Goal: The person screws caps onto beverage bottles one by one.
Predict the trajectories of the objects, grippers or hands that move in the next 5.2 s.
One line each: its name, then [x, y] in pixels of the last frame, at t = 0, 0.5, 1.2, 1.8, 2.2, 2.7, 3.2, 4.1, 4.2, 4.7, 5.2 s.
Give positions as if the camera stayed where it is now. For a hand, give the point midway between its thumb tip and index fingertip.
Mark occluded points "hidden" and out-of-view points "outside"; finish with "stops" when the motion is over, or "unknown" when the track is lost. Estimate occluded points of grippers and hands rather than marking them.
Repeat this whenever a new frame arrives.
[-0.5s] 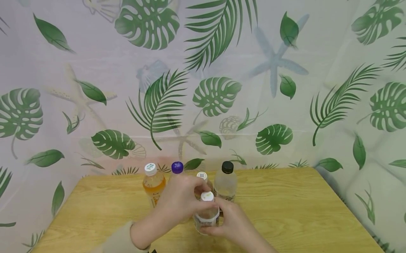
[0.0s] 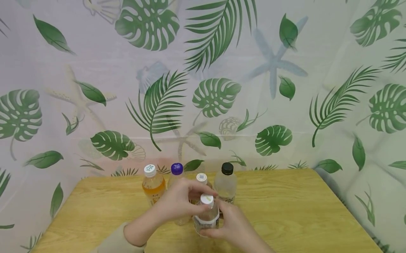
left hand: [220, 195] [219, 196] [218, 193] [219, 193] [217, 194] [218, 194] [219, 196] [210, 195] [208, 199] [210, 215] [212, 221]
right hand: [206, 207] [206, 209] [206, 209] [206, 207] [206, 208] [206, 206] [207, 206] [207, 211] [208, 212] [211, 216] [212, 217]

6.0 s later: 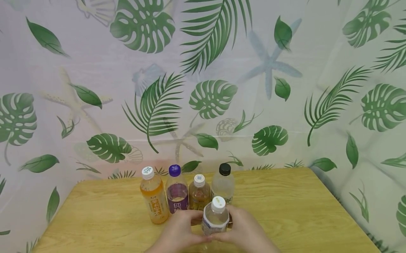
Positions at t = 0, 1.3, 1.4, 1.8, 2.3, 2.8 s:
clear water bottle with white and blue label: [215, 222] [249, 203] [249, 202] [249, 197] [246, 193] [246, 191]
white bottle cap with green logo: [218, 203] [255, 186] [255, 184] [253, 178] [251, 172] [250, 170]
left hand: [219, 220] [245, 202] stops
right hand: [216, 217] [250, 199] [250, 197] [251, 193] [250, 188] [248, 186]

